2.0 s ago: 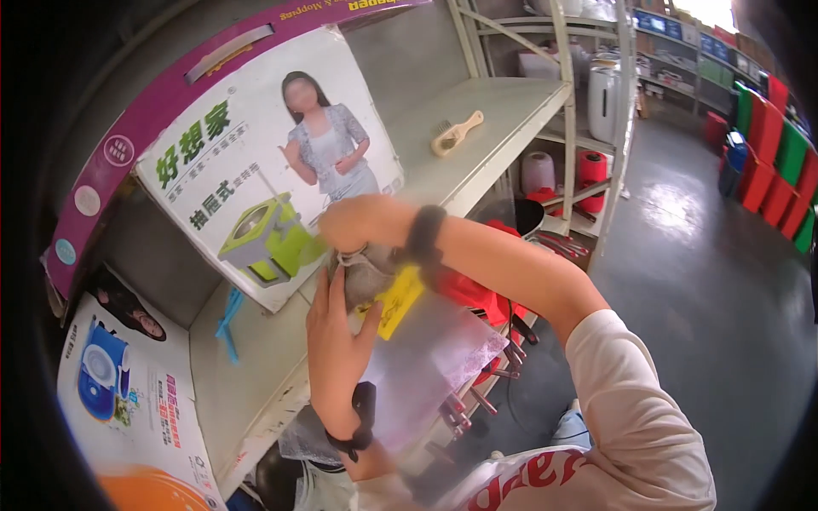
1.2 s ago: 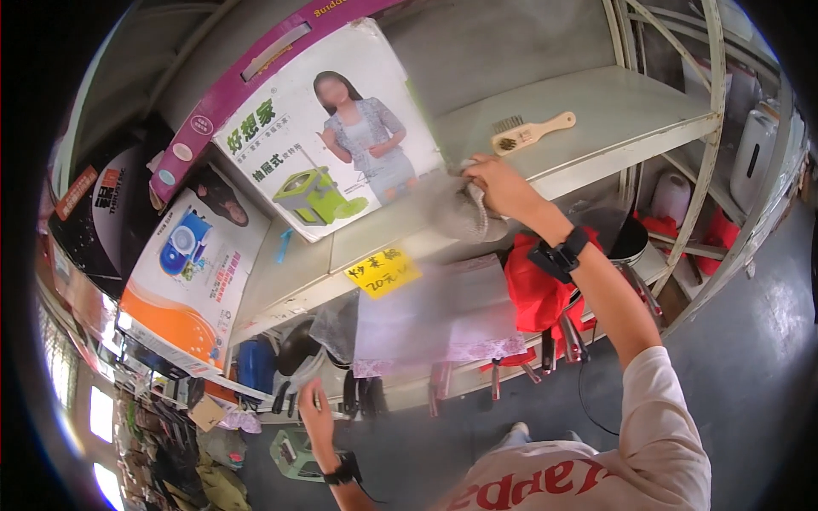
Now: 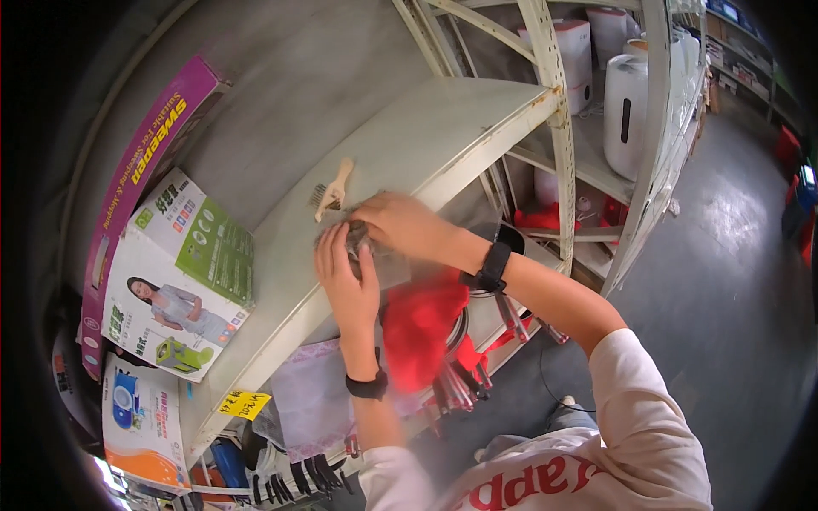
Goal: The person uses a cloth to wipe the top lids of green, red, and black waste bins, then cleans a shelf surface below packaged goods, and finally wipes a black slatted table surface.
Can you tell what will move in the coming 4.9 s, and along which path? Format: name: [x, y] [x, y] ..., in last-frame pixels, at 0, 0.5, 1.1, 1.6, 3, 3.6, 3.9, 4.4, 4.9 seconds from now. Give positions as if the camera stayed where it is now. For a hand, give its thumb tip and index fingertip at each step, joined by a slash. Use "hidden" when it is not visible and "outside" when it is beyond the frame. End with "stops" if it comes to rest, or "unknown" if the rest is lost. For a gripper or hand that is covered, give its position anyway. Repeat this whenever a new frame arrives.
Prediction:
grey cleaning cloth: [371, 249] [386, 233] [384, 226] [426, 194] [463, 167] [486, 98] [491, 118] [498, 311] [505, 324]
left hand: [360, 251]/[346, 231] [331, 384]/[323, 368] [345, 434]/[339, 418] [404, 200]/[379, 179] [480, 137]/[460, 140] [516, 98]/[504, 98] [504, 128]/[487, 122] [507, 308]/[496, 294] [499, 338]/[502, 339]
right hand: [367, 237]/[359, 225] [403, 192]/[388, 183] [376, 215]/[383, 177] [418, 170]/[416, 160] [455, 138]/[449, 128] [512, 103]/[502, 94] [495, 123]/[490, 110] [501, 305]/[504, 299] [501, 343]/[505, 332]

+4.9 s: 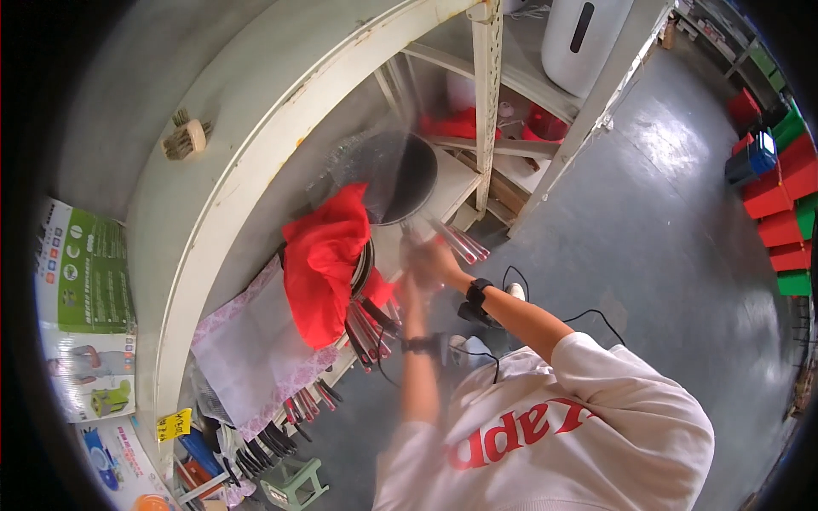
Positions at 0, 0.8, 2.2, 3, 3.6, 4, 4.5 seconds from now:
grey cleaning cloth: [417, 245] [476, 250] [714, 239] [736, 203] [749, 183] [745, 171] [749, 167]
left hand: [412, 265]/[416, 263] [479, 269]/[460, 256] [715, 225]/[710, 226] [720, 184]/[720, 187] [737, 166]/[738, 168] [741, 156]/[740, 162] [737, 151]/[745, 156]
right hand: [415, 266]/[419, 251] [491, 255]/[487, 244] [710, 249]/[718, 254] [746, 223]/[746, 216] [756, 202]/[759, 198] [750, 190]/[753, 188] [744, 177]/[750, 177]

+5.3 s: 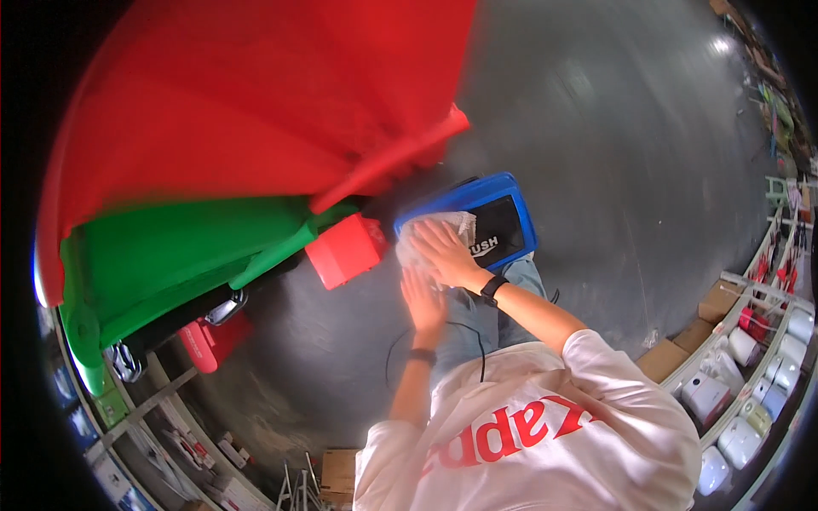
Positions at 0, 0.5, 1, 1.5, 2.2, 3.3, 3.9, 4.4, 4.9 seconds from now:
grey cleaning cloth: [432, 239] [470, 216] [483, 245] [437, 233] [486, 207] [94, 219] [104, 281] [120, 252] [138, 124]
left hand: [443, 292]/[421, 269] [479, 255]/[477, 229] [459, 279]/[466, 262] [440, 268]/[417, 238] [491, 232]/[490, 210] [89, 276]/[62, 265] [112, 344]/[93, 320] [137, 289]/[93, 268] [152, 250]/[94, 236]
right hand: [432, 270]/[416, 239] [486, 235]/[488, 206] [481, 271]/[483, 252] [420, 242]/[413, 229] [491, 219]/[489, 202] [111, 212]/[102, 165] [128, 325]/[105, 296] [167, 241]/[114, 193] [185, 66]/[196, 23]

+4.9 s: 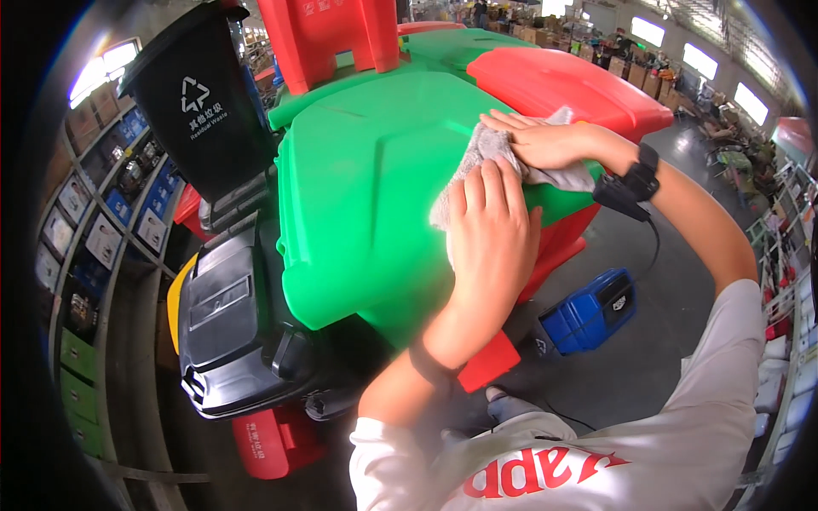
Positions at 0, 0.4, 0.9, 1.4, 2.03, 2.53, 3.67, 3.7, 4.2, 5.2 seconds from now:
grey cleaning cloth: [496, 156] [422, 139] [355, 191] [419, 164] [528, 185] [468, 186] [272, 335] [273, 337] [265, 361] [308, 342]
left hand: [527, 209]/[510, 170] [438, 179]/[414, 154] [389, 264]/[348, 220] [494, 200]/[449, 153] [549, 238]/[572, 209] [470, 277]/[481, 218] [268, 389]/[256, 363] [267, 391]/[255, 365] [254, 410]/[246, 384] [280, 376]/[276, 360]
right hand: [508, 151]/[490, 132] [394, 146]/[389, 134] [339, 210]/[308, 185] [451, 170]/[443, 164] [583, 203]/[579, 171] [477, 204]/[479, 152] [287, 366]/[272, 331] [286, 368]/[271, 333] [293, 391]/[268, 358] [316, 367]/[301, 351]

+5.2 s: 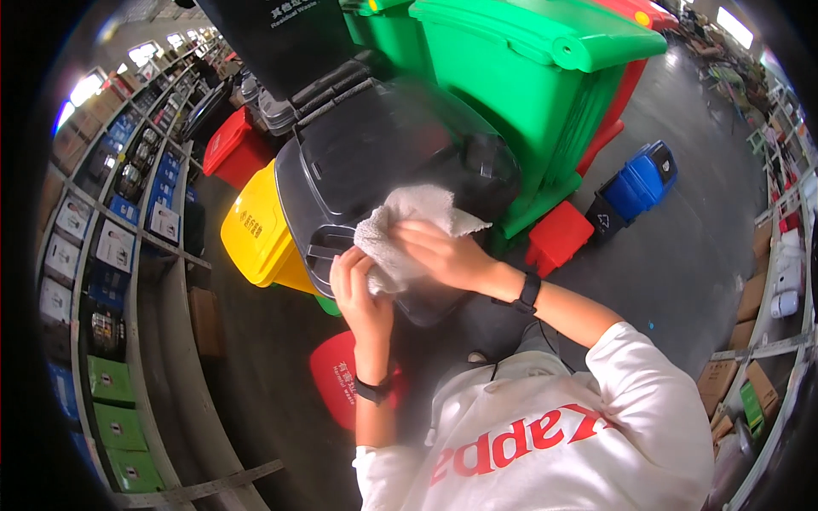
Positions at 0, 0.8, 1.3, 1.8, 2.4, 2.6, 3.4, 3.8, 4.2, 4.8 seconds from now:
grey cleaning cloth: [406, 230] [391, 117] [383, 170] [376, 176] [352, 156] [352, 159] [337, 188] [373, 211] [387, 233] [482, 245]
left hand: [376, 284]/[373, 261] [368, 145]/[374, 117] [369, 227]/[388, 199] [354, 199]/[360, 172] [335, 185]/[334, 176] [332, 193]/[329, 187] [332, 243]/[317, 216] [345, 268]/[343, 243] [376, 297]/[379, 271] [482, 292]/[479, 287]
right hand: [420, 256]/[401, 241] [447, 106]/[421, 89] [430, 200]/[403, 185] [396, 180]/[376, 154] [359, 156]/[357, 142] [358, 165]/[354, 148] [354, 212]/[338, 185] [404, 252]/[378, 214] [422, 266]/[403, 245] [495, 246]/[479, 244]

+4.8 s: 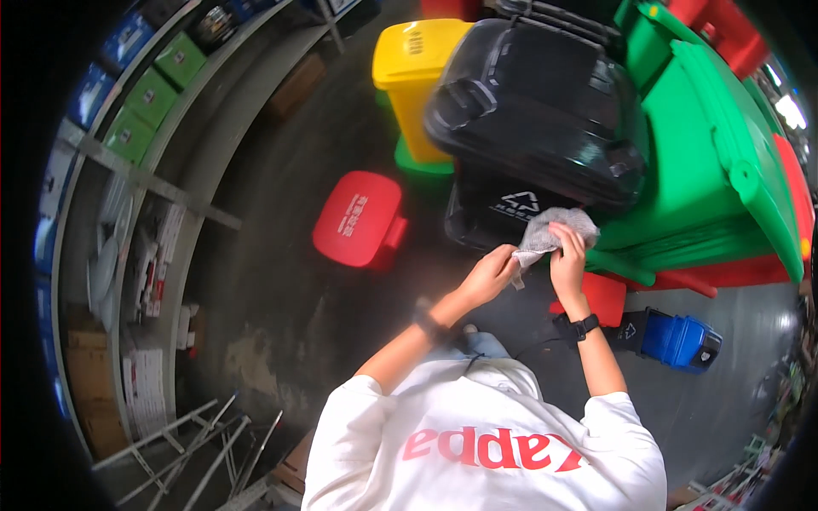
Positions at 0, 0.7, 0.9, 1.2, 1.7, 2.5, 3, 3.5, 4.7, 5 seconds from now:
grey cleaning cloth: [552, 235] [400, 308] [393, 314] [386, 252] [370, 281] [382, 212] [365, 244] [336, 292] [373, 283] [363, 303]
left hand: [515, 262]/[517, 257] [386, 318]/[389, 304] [372, 323]/[378, 315] [367, 274]/[373, 263] [367, 297]/[365, 276] [371, 216]/[373, 197] [344, 242]/[349, 225] [310, 305]/[319, 284] [359, 304]/[368, 283] [349, 326]/[363, 306]
right hand: [558, 248]/[551, 232] [428, 308]/[425, 301] [415, 310]/[416, 304] [416, 261]/[417, 246] [386, 302]/[381, 281] [383, 227]/[385, 209] [354, 258]/[359, 239] [335, 306]/[332, 289] [383, 304]/[387, 289] [373, 330]/[379, 318]

